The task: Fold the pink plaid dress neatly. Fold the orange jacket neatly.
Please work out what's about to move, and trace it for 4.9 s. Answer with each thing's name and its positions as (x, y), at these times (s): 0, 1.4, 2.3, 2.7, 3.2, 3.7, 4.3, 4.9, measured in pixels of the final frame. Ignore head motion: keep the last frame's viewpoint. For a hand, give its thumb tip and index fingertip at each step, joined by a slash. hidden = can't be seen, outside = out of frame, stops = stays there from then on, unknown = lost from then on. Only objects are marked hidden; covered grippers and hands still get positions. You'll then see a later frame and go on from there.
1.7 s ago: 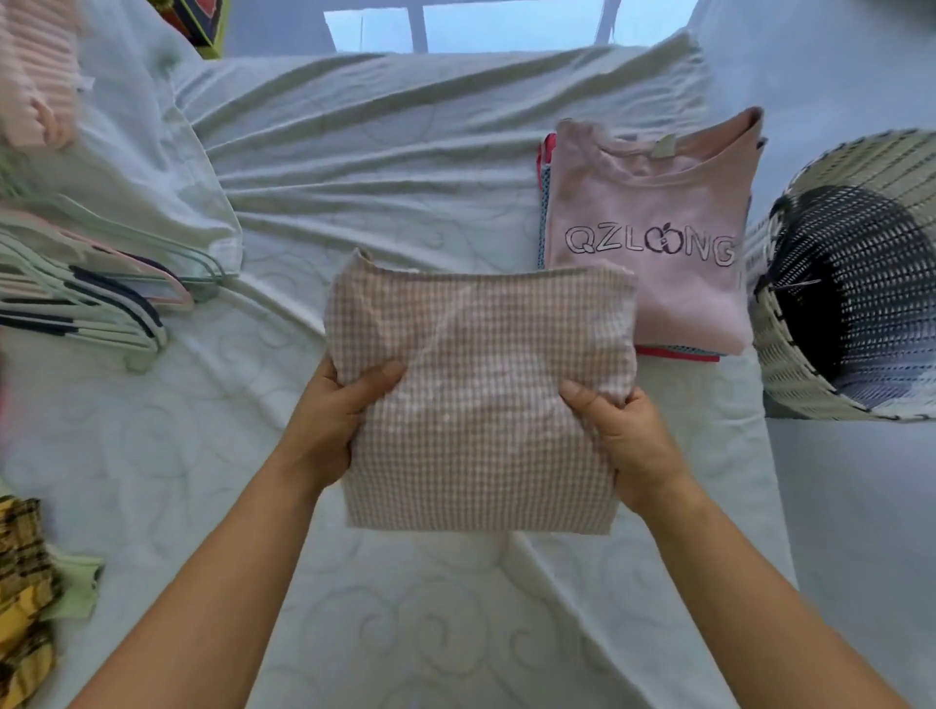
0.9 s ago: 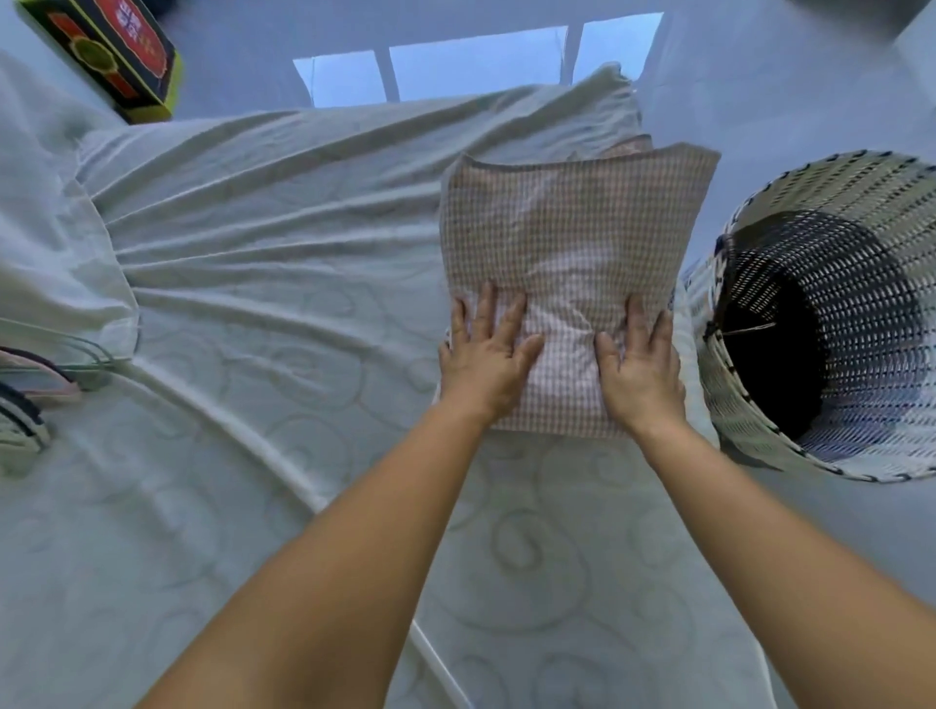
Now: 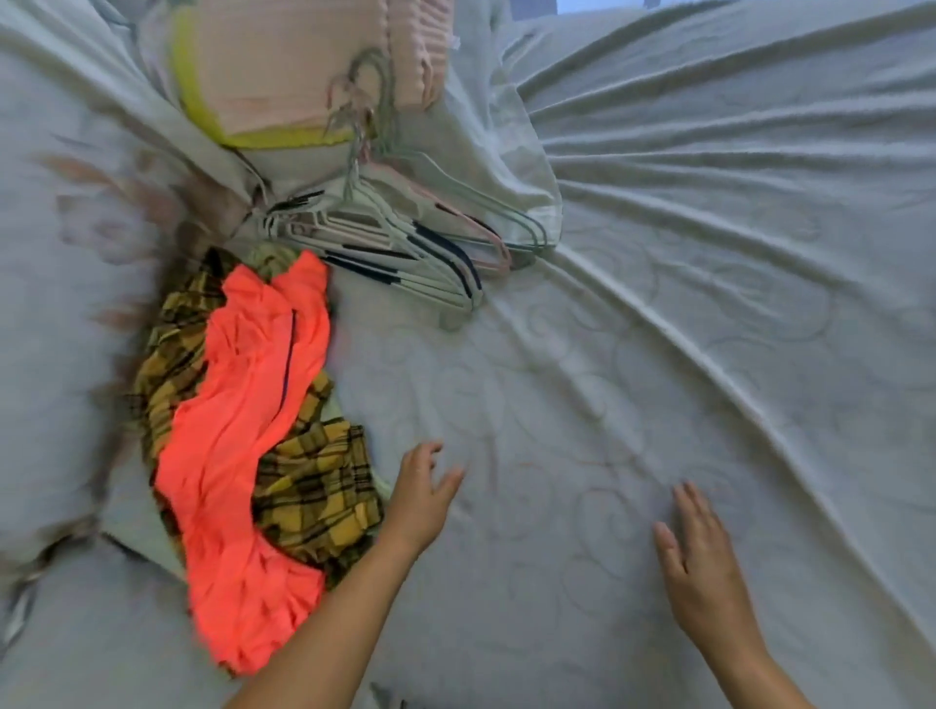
orange zip-up jacket: (237, 453) (565, 540) (677, 459) (664, 473) (663, 466) (647, 485) (628, 488) (618, 496)
left hand: (456, 468)/(437, 446) (437, 310)/(448, 334) (530, 498)/(524, 522) (376, 435)/(377, 450) (589, 492)/(578, 446) (387, 569)/(400, 566) (564, 584)/(545, 561) (562, 551)/(550, 556)
right hand: (652, 529)/(673, 494) (829, 426)/(817, 443) (721, 530)/(717, 558) outside/(911, 667) (805, 604)/(794, 604) (887, 668)/(888, 665) (594, 565)/(591, 545) (546, 538)/(548, 538)

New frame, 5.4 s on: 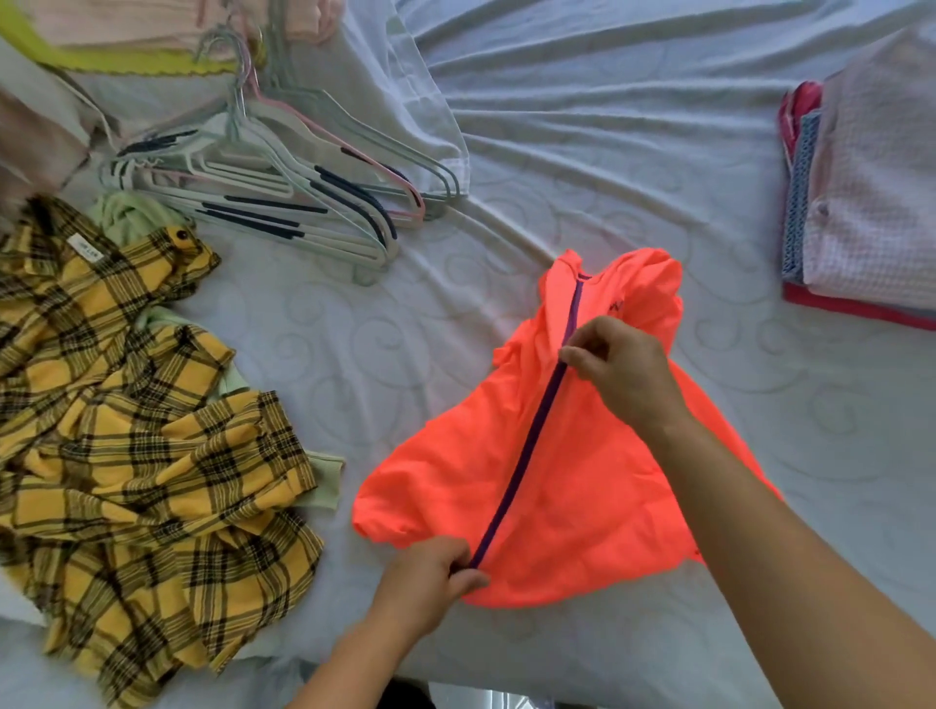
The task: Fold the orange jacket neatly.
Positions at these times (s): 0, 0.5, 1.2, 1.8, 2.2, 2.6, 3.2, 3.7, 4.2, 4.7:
orange zip-up jacket: (563, 453) (612, 523) hidden hidden hidden hidden hidden hidden hidden hidden
left hand: (498, 579)/(475, 570) (653, 516)/(593, 506) unknown
right hand: (563, 351)/(567, 349) (661, 323)/(674, 327) unknown

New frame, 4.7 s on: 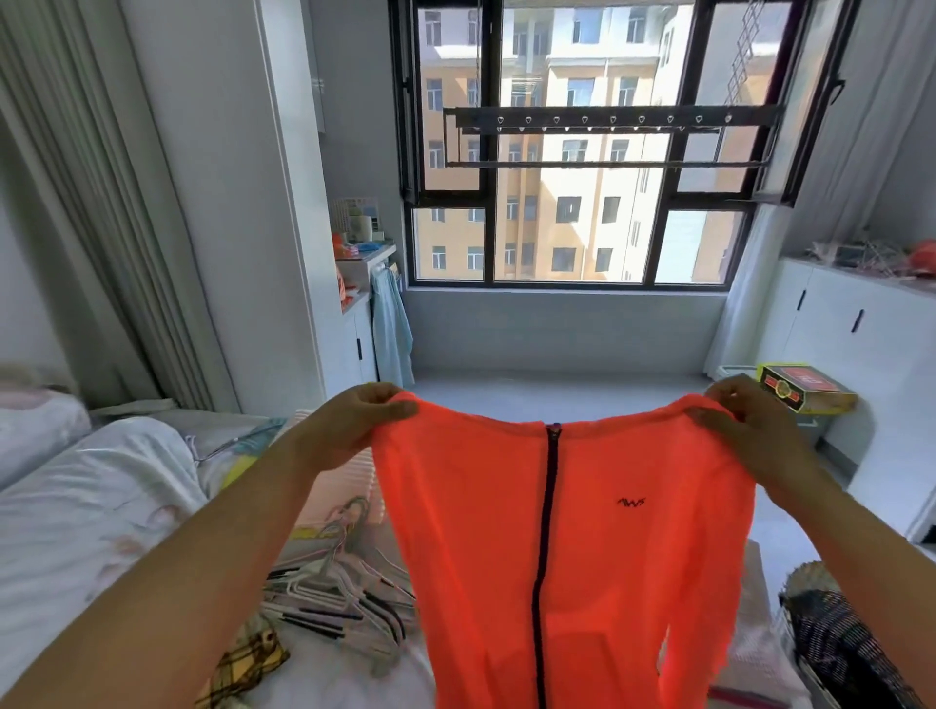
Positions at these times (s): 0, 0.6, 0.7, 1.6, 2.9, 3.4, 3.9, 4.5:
orange zip-up jacket: (559, 567) (547, 562) (545, 558) (544, 601) (542, 568) (561, 600) (552, 588) (556, 566)
left hand: (430, 414)/(421, 415) (400, 372)/(412, 379) (406, 372)/(420, 377) (396, 429)/(390, 438) (446, 444)/(429, 455) (407, 428)/(401, 434) (438, 436)/(409, 446) (425, 438)/(420, 442)
right hand: (689, 411)/(701, 408) (660, 436)/(691, 471) (665, 442)/(680, 473) (675, 427)/(676, 445) (715, 400)/(705, 400) (697, 410)/(687, 421) (707, 444)/(717, 441) (722, 425)/(717, 419)

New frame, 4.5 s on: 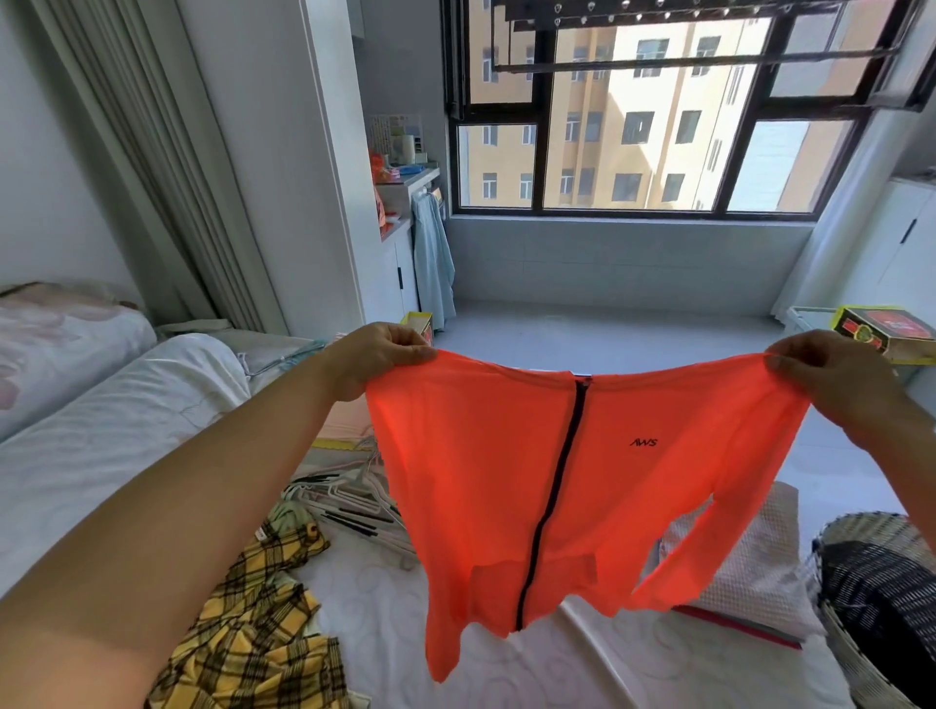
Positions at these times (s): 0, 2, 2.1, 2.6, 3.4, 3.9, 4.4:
orange zip-up jacket: (567, 490) (546, 686) (546, 686) (547, 680) (545, 662) stops
left hand: (435, 355)/(429, 358) outside outside (516, 632)/(508, 634) (505, 657)/(507, 648) (480, 669)/(470, 658) (471, 670)/(467, 656)
right hand: (767, 357)/(762, 350) outside outside (562, 665)/(568, 665) (612, 680)/(611, 668) (593, 699)/(605, 703) (599, 644)/(597, 639)

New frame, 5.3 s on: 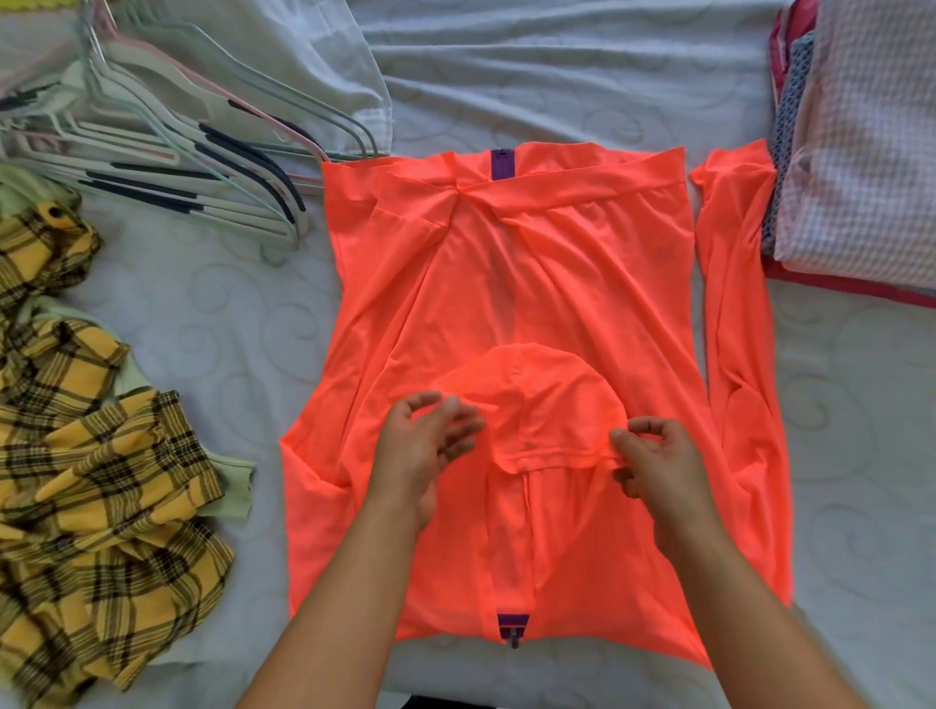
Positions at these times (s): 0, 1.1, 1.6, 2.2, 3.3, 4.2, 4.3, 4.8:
left hand: (453, 404)/(440, 396) (537, 519)/(505, 448) (389, 431)/(363, 418) (161, 370)/(161, 374) (360, 443)/(337, 461) (489, 514)/(488, 447) (509, 472)/(503, 419) (368, 218)/(357, 182)
right hand: (611, 429)/(624, 425) (559, 472)/(550, 431) (536, 476)/(543, 434) (465, 436)/(473, 386) (566, 440)/(601, 400) (678, 381)/(678, 379) (676, 299)/(673, 300) (705, 131)/(713, 127)

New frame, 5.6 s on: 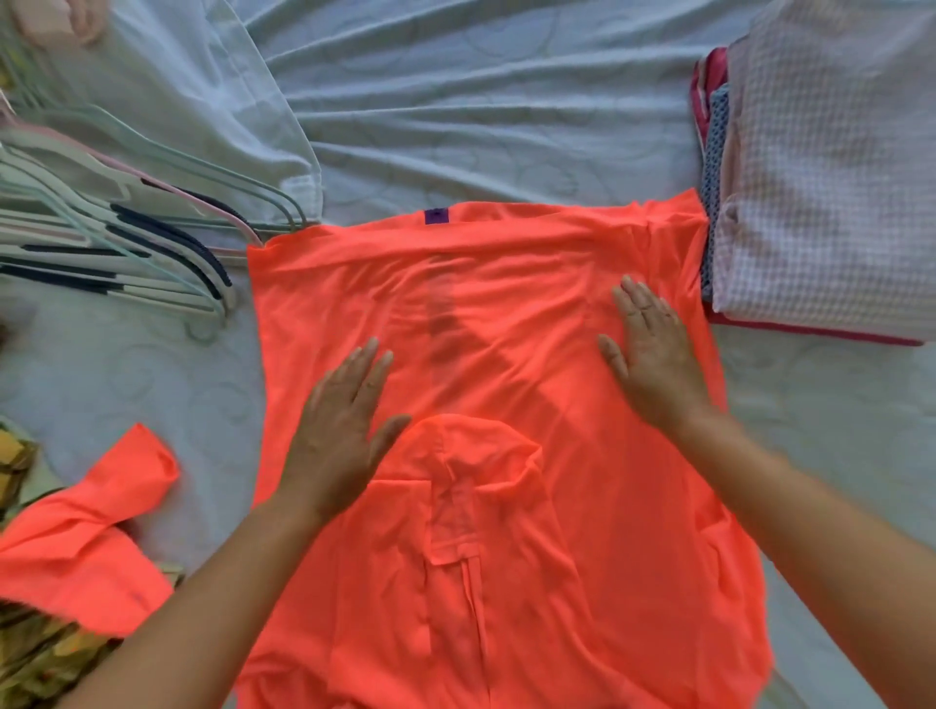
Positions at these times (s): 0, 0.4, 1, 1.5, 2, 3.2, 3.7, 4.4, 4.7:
orange zip-up jacket: (490, 460) (491, 479) (498, 465) (380, 494) (494, 476) (543, 467) (549, 454) (544, 458) (536, 462)
left hand: (406, 407)/(386, 353) (486, 631)/(468, 558) (272, 670)/(240, 670) outside/(275, 647) outside/(441, 649) (341, 347)/(311, 344) outside/(454, 705) outside (449, 658)/(437, 592)
right hand: (600, 335)/(618, 293) (712, 525)/(743, 490) (405, 468)/(425, 449) (278, 319)/(292, 318) (427, 354)/(422, 343) (495, 560)/(496, 567) (493, 551)/(488, 561) (497, 523)/(499, 510) (460, 295)/(478, 289)

